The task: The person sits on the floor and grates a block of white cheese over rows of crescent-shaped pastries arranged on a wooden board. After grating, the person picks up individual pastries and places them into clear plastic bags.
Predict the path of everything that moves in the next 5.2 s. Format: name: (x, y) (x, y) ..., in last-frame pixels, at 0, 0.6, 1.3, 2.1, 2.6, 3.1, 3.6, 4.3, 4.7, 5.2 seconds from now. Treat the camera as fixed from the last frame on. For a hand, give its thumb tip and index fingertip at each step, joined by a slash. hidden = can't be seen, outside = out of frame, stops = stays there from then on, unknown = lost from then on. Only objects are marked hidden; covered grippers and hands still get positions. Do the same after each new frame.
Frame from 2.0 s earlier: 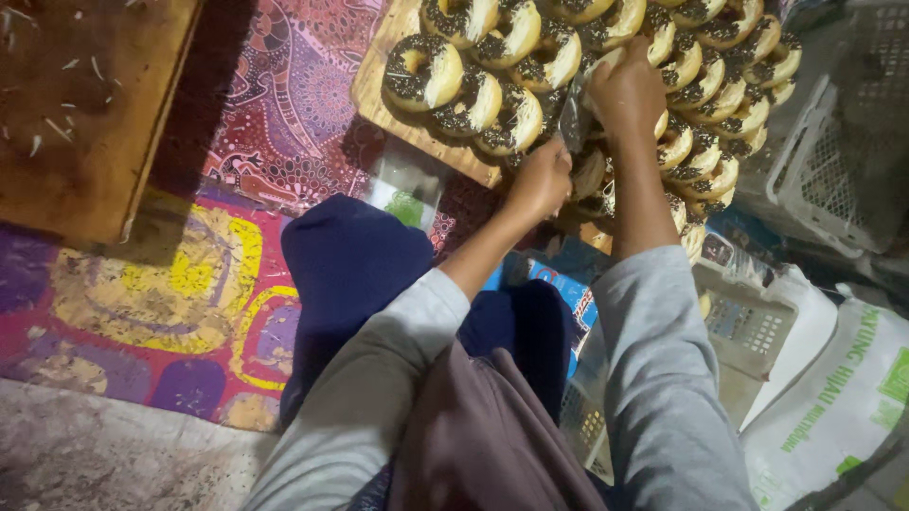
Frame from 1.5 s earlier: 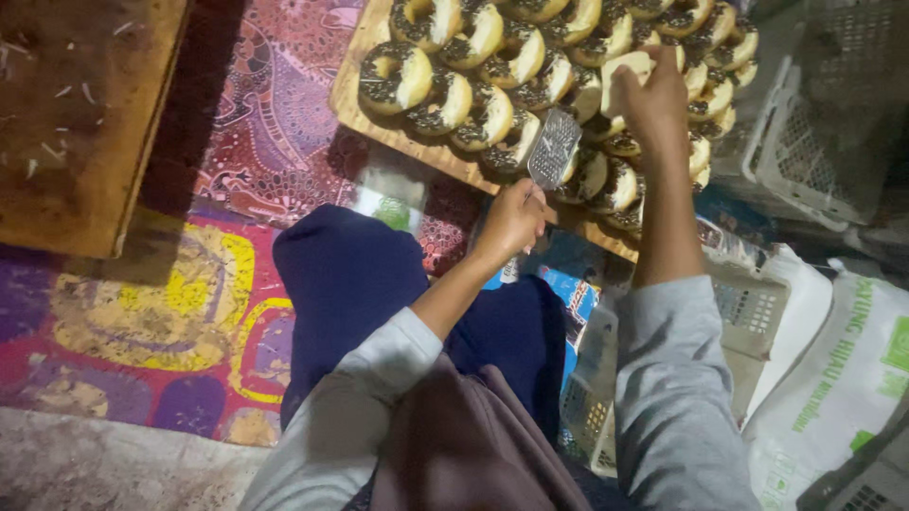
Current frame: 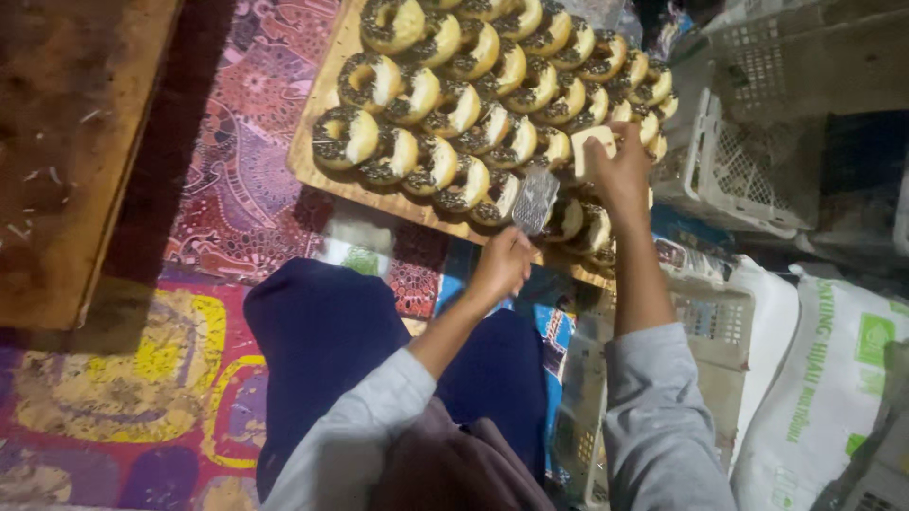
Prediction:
small metal hand grater: (534, 202) (542, 160) (527, 208) (559, 183) (561, 245) (584, 214) (581, 189) (566, 230) (603, 199) (592, 200)
block of white cheese: (591, 148) (564, 142) (591, 141) (579, 159) (588, 166) (629, 187) (602, 170) (622, 176) (626, 194) (609, 179)
left hand: (523, 243)/(527, 252) (541, 201)/(546, 210) (523, 250)/(527, 258) (561, 216)/(564, 225) (548, 288)/(553, 289) (573, 255)/(575, 264) (580, 226)/(583, 234) (555, 271)/(558, 277) (598, 236)/(599, 244) (595, 229)/(595, 240)
right hand: (591, 141)/(609, 129) (564, 142)/(581, 127) (592, 137)/(607, 126) (579, 158)/(598, 147) (593, 156)/(606, 149) (634, 179)/(648, 168) (603, 170)/(620, 157) (628, 167)/(637, 161) (628, 190)/(644, 179) (611, 180)/(627, 171)

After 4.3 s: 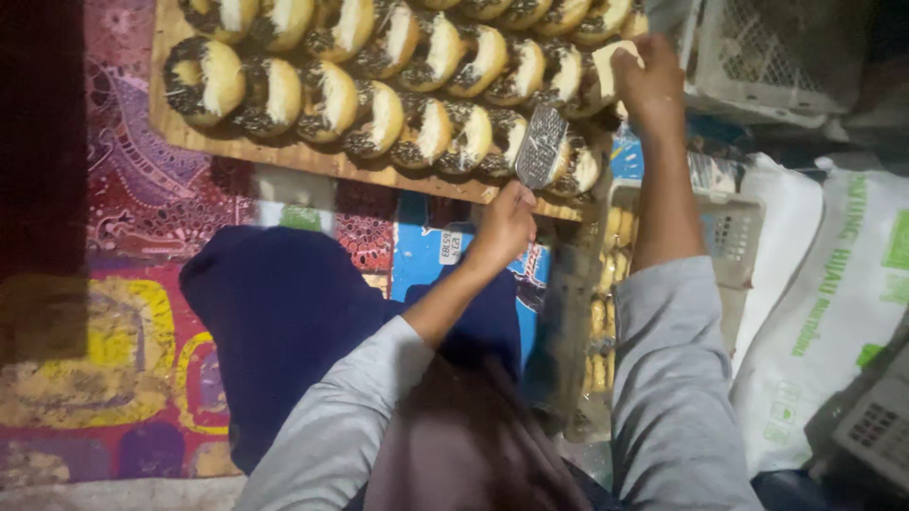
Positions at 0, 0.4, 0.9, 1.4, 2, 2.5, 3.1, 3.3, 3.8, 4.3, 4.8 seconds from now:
small metal hand grater: (540, 148) (587, 101) (578, 102) (583, 176) (599, 119) (596, 115) (568, 212) (507, 223) (270, 34) outside outside
block of white cheese: (612, 65) (613, 92) (601, 70) (613, 77) (624, 108) (617, 86) (621, 83) (622, 94) outside outside outside
left hand: (529, 200)/(533, 206) (582, 149)/(584, 160) (582, 139)/(583, 153) (565, 223)/(568, 229) (597, 159)/(601, 165) (595, 156)/(597, 165) (542, 265)/(545, 263) (480, 269)/(486, 273) (291, 118)/(304, 117) outside outside/(307, 1)
right hand: (618, 52)/(632, 42) (616, 86)/(636, 68) (603, 71)/(624, 56) (622, 65)/(635, 59) (627, 103)/(643, 91) (616, 85)/(634, 76) (628, 79)/(628, 87) (632, 71)/(640, 70) outside outside outside

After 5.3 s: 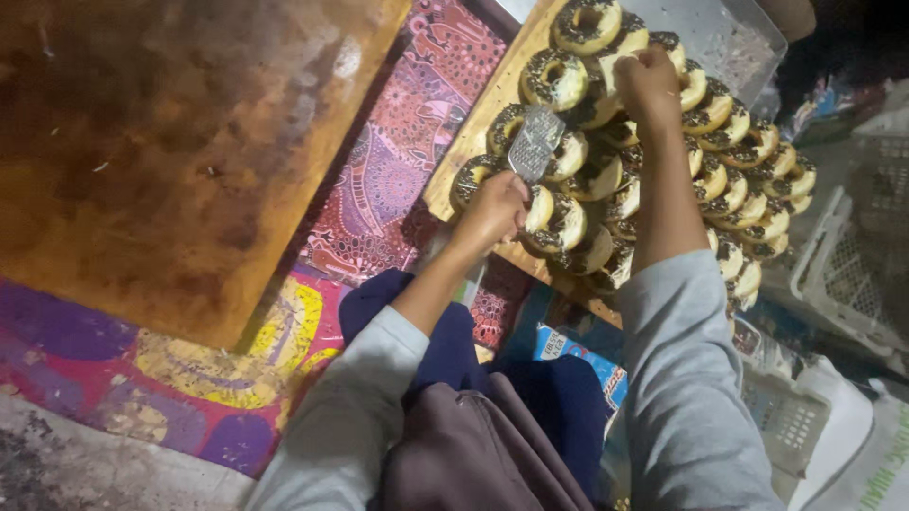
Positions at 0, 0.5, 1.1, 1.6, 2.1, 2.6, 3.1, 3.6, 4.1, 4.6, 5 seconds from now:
small metal hand grater: (534, 143) (597, 104) (588, 158) (625, 145) (622, 132) (603, 181) (653, 148) (641, 158) (648, 180) (665, 167) (656, 180)
block of white cheese: (612, 71) (622, 93) (612, 95) (679, 115) (647, 113) (652, 109) (681, 141) (661, 124) (707, 143) (690, 159) (672, 154)
left hand: (520, 194)/(527, 196) (591, 142)/(596, 152) (578, 199)/(582, 207) (607, 186)/(613, 192) (616, 174)/(621, 181) (586, 225)/(591, 232) (643, 189)/(648, 198) (634, 191)/(637, 202) (627, 218)/(631, 226) (656, 203)/(657, 213) (648, 211)/(651, 220)
right hand: (621, 62)/(625, 73) (627, 89)/(646, 76) (618, 90)/(641, 80) (685, 100)/(700, 92) (648, 112)/(673, 100) (662, 96)/(676, 92) (691, 138)/(705, 125) (663, 125)/(682, 116) (716, 132)/(725, 127) (695, 159)/(714, 150) (675, 154)/(692, 145)

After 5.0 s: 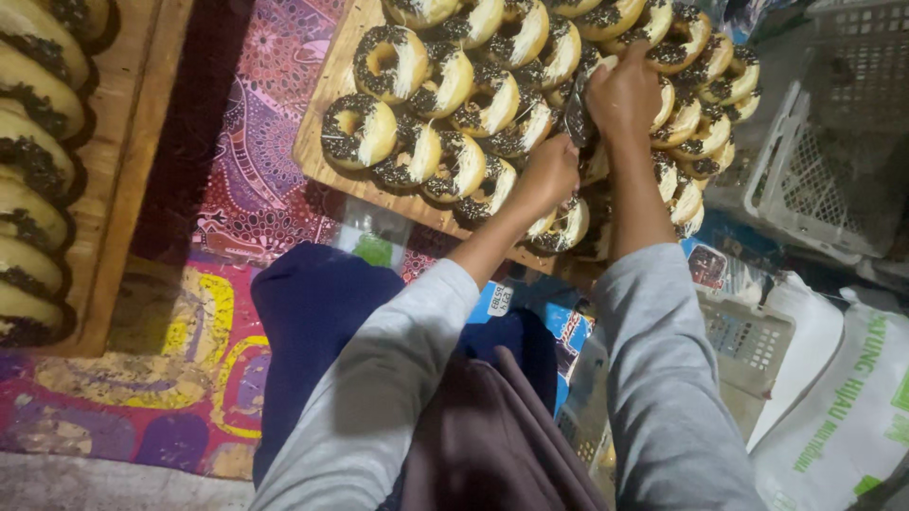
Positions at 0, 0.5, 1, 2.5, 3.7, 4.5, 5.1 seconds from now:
small metal hand grater: (577, 109) (557, 155) (621, 108) (645, 126) (655, 155) (641, 164) (678, 168)
block of white cheese: (604, 67) (641, 74) (654, 101) (673, 124) (702, 142) (661, 115) (723, 153)
left hand: (571, 151)/(577, 161) (540, 201)/(543, 211) (609, 154)/(614, 163) (633, 166)/(633, 181) (630, 200)/(632, 207) (625, 203)/(628, 213) (652, 206)/(653, 215)
right hand: (606, 66)/(628, 51) (659, 57)/(656, 64) (660, 97)/(682, 79) (677, 122)/(701, 109) (710, 137)/(726, 129) (666, 116)/(690, 108) (732, 149)/(746, 145)

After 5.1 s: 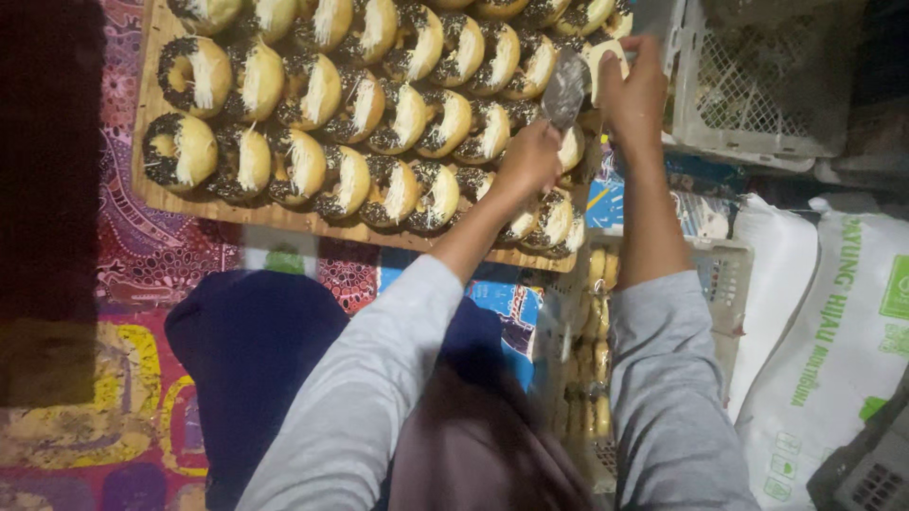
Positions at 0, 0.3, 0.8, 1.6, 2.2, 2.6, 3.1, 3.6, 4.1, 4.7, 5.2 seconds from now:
small metal hand grater: (564, 92) (570, 79) (564, 95) (599, 95) (591, 101) (584, 139) (494, 180) (286, 54) outside outside outside
block of white cheese: (605, 64) (593, 67) (585, 52) (629, 93) (607, 84) (612, 69) (627, 65) outside outside outside outside
left hand: (551, 138)/(555, 147) (569, 115)/(574, 128) (563, 131)/(566, 141) (592, 134)/(593, 138) (599, 141)/(595, 138) (571, 183)/(569, 177) (474, 233)/(479, 241) (296, 119)/(311, 130) outside outside outside
right hand: (610, 57)/(626, 49) (594, 64)/(614, 48) (587, 53)/(607, 40) (633, 89)/(647, 83) (606, 82)/(624, 74) (611, 68)/(626, 61) (643, 53)/(641, 57) outside outside outside outside

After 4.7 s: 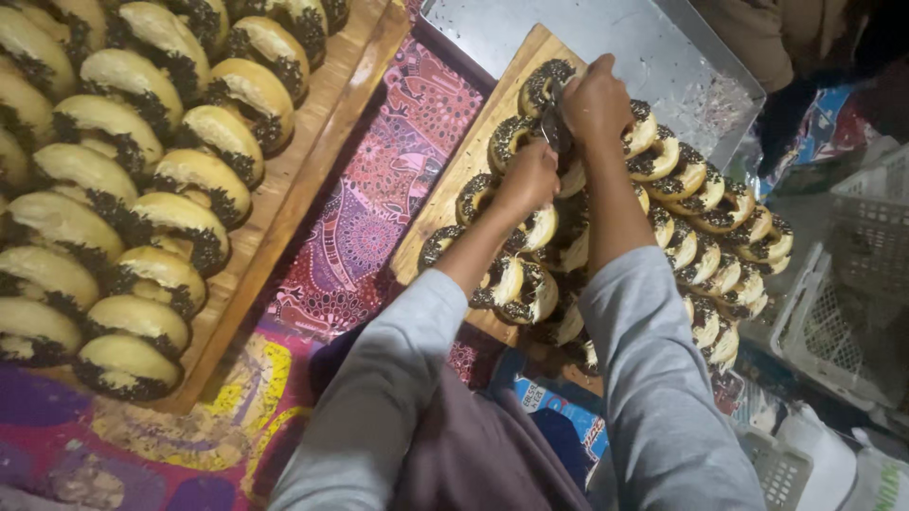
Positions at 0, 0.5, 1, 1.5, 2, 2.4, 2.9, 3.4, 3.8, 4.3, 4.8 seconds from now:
small metal hand grater: (552, 122) (549, 118) (579, 115) (557, 164) (622, 114) (611, 136) (599, 167) (639, 140) (631, 153) (615, 183) (652, 167)
block of white cheese: (571, 87) (612, 84) (596, 101) (604, 103) (654, 107) (629, 114) (648, 121) (660, 138) (645, 131) (678, 139) (672, 161)
left hand: (552, 155)/(556, 165) (533, 165)/(539, 171) (577, 147)/(579, 162) (546, 209)/(548, 214) (613, 152)/(617, 165) (608, 164)/(611, 175) (587, 208)/(589, 215) (631, 173)/(635, 183) (627, 183)/(629, 195) (599, 226)/(601, 238) (643, 197)/(645, 206)
right hand: (580, 78)/(597, 72) (625, 76)/(626, 75) (600, 103)/(619, 96) (616, 91)/(622, 99) (661, 105)/(673, 98) (636, 110)/(658, 106) (663, 105)/(662, 112) (667, 135)/(684, 132) (653, 129)/(672, 127) (693, 130)/(684, 147) (677, 159)/(696, 157)

